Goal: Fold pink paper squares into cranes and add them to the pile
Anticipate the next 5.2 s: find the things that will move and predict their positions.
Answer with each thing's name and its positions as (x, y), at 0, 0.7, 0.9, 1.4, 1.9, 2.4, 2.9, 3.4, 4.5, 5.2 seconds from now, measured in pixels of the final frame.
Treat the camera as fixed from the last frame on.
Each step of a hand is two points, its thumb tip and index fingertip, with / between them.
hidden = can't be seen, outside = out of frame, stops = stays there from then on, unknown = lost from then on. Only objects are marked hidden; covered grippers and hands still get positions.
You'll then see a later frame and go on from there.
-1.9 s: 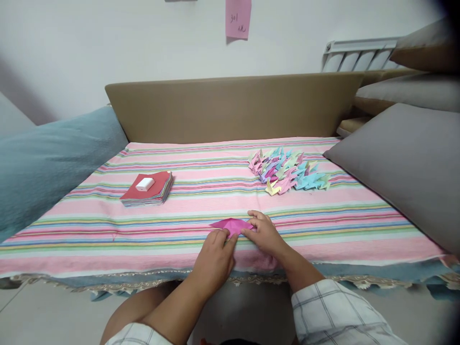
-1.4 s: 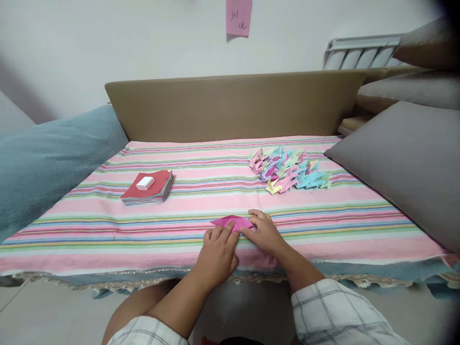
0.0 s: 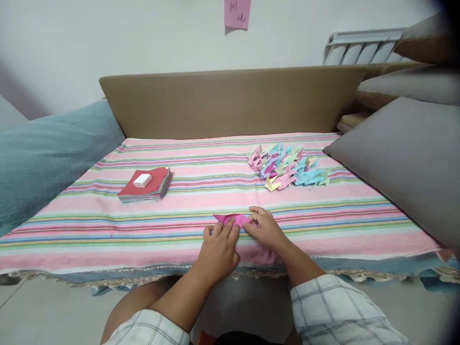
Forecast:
left hand: (233, 251)/(240, 226) (232, 251)/(241, 228) (232, 250)/(241, 229) (229, 239)/(234, 232) (220, 220)/(219, 218) (222, 221)/(221, 221) (221, 221)/(226, 220) (222, 221)/(230, 221) (233, 232)/(237, 216) (240, 256)/(241, 226)
right hand: (244, 223)/(246, 226) (246, 224)/(248, 226) (249, 222)/(246, 215) (239, 228)/(232, 226) (238, 228)/(235, 228) (242, 222)/(239, 217) (243, 220)/(241, 218) (249, 222)/(243, 222) (248, 219)/(242, 219) (248, 214)/(252, 228)

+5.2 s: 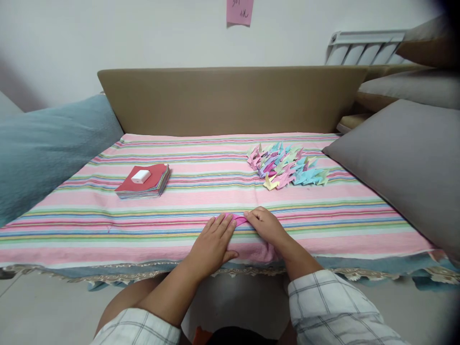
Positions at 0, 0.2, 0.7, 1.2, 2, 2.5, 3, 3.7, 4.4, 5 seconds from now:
pink folded origami paper: (239, 219) (238, 220) (238, 220) (237, 221) (236, 219) (237, 220) (236, 220) (221, 223) stops
right hand: (245, 212)/(250, 226) (245, 215)/(249, 224) (243, 214)/(248, 224) (244, 215)/(246, 221) (244, 214)/(248, 221) (244, 213)/(250, 223) (244, 215)/(250, 222) (232, 229)/(223, 215) (228, 229)/(220, 218) (227, 229)/(221, 217)

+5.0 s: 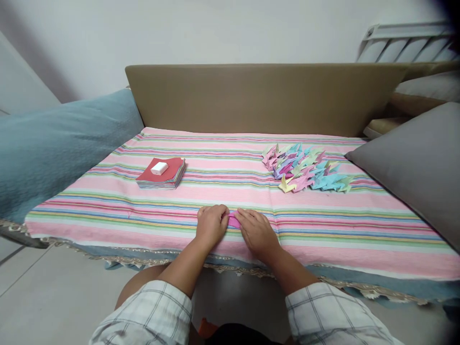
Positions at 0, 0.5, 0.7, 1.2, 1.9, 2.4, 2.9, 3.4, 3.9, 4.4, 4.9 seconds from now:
left hand: (227, 216)/(229, 215) (228, 218)/(232, 216) (227, 218)/(232, 215) (231, 218)/(232, 219) (228, 215)/(225, 220) (228, 215)/(225, 220) (222, 214)/(221, 217) (216, 214)/(219, 212) (222, 233)/(231, 217) (219, 238)/(233, 221) (217, 239)/(219, 222)
right hand: (240, 225)/(234, 214) (241, 226)/(234, 215) (241, 226)/(234, 215) (245, 211)/(243, 211) (243, 211)/(244, 214) (241, 216)/(235, 216) (238, 225)/(231, 219) stops

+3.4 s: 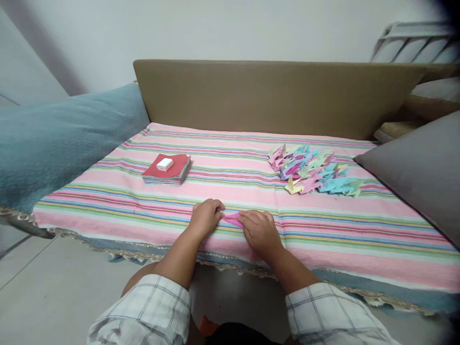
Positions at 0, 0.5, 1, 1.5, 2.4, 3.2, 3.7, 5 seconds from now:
pink folded origami paper: (232, 219) (235, 222) (232, 219) (232, 220) (247, 218) stops
left hand: (221, 213)/(223, 210) (226, 232)/(236, 216) (224, 237)/(239, 221) (221, 238)/(224, 221) (236, 240)/(249, 225) (241, 226)/(247, 223) (236, 230)/(247, 229) (250, 229)/(244, 227)
right hand: (244, 224)/(236, 219) (244, 224)/(235, 218) (244, 224)/(236, 218) (244, 224)/(235, 219) (258, 214)/(249, 210) (255, 225)/(250, 225) stops

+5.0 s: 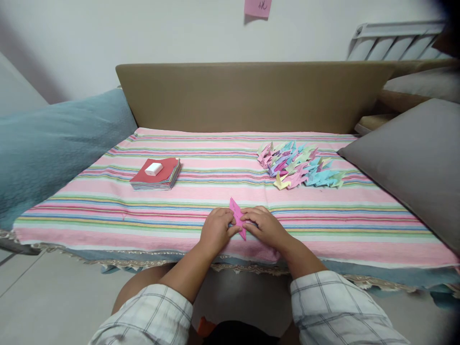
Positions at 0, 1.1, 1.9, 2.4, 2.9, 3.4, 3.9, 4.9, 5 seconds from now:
left hand: (241, 228)/(235, 226) (241, 242)/(237, 225) (238, 227)/(235, 226) stops
right hand: (243, 225)/(240, 220) (245, 239)/(239, 221) (242, 228)/(241, 221) (242, 217)/(238, 216) (239, 216)/(233, 206) (238, 212)/(232, 203) stops

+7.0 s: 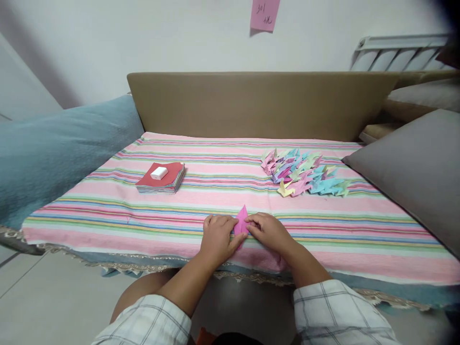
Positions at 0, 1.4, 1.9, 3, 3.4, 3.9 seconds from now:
left hand: (246, 234)/(240, 223) (249, 253)/(245, 219) (249, 255)/(243, 220) (248, 255)/(244, 219) (247, 256)/(245, 219) (244, 257)/(249, 227)
right hand: (247, 226)/(244, 222) (252, 225)/(251, 223) (256, 232)/(243, 221) (266, 232)/(264, 229) (258, 235)/(252, 231) (264, 233)/(263, 233)

